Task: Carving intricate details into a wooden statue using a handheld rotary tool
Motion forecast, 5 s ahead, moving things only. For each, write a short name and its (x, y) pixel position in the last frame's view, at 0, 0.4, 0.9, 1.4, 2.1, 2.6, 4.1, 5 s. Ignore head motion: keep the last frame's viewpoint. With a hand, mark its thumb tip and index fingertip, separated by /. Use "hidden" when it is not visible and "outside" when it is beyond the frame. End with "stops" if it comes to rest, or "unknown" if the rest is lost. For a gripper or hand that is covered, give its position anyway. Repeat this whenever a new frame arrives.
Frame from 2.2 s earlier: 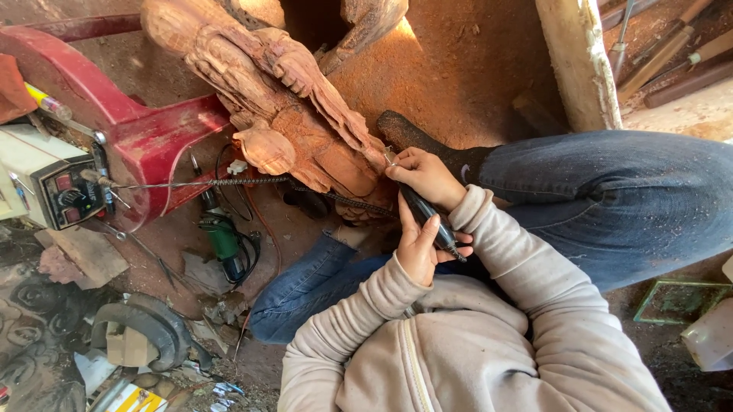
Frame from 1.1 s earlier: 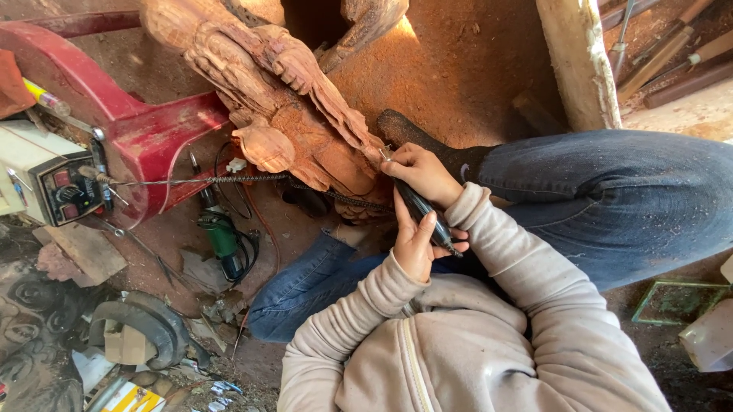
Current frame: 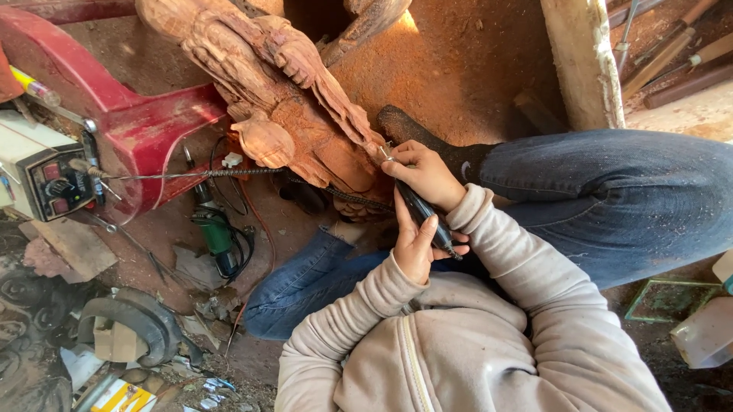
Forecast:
black handheld rotary tool: (419, 209) (422, 216) (385, 230) (377, 227) (381, 226) (389, 225) (423, 225) (422, 217)
left hand: (432, 215)/(398, 186) (408, 223)/(405, 196) (400, 229)/(401, 231) (390, 223)/(395, 228) (390, 222)/(397, 230) (400, 220)/(406, 227) (438, 221)/(438, 223) (440, 215)/(434, 214)
right hand: (386, 169)/(391, 176) (409, 165)/(409, 180) (382, 175)/(385, 196) (374, 172)/(379, 194) (371, 171)/(375, 195) (377, 168)/(378, 193) (403, 171)/(403, 191) (395, 163)/(400, 189)

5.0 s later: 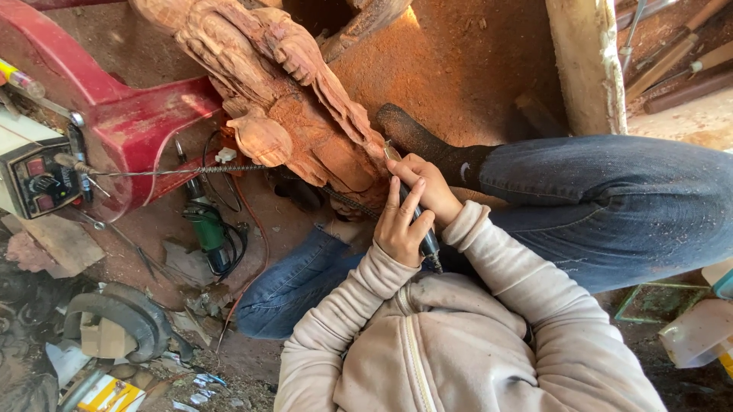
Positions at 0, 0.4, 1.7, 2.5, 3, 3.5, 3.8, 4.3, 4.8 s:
black handheld rotary tool: (417, 215) (417, 215) (419, 214) (430, 201) (424, 207) (422, 206) stops
left hand: (436, 214)/(430, 213) (436, 214)/(432, 212) (422, 227)/(428, 214) (443, 212)/(424, 182) (438, 215)/(420, 185) (434, 212)/(416, 183) (441, 211)/(423, 184) stops
right hand: (391, 160)/(395, 186) (393, 161)/(397, 186) (401, 170)/(409, 191) (407, 173)/(421, 185) (401, 180)/(418, 192) (396, 182)/(420, 192) stops

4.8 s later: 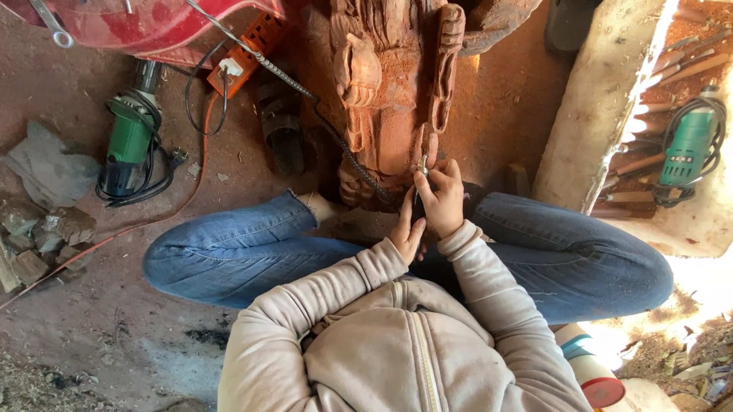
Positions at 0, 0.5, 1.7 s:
left hand: (421, 219)/(411, 191) (423, 217)/(413, 187) (431, 207)/(419, 176)
right hand: (415, 174)/(429, 193) (417, 172)/(430, 192) (427, 160)/(436, 180)

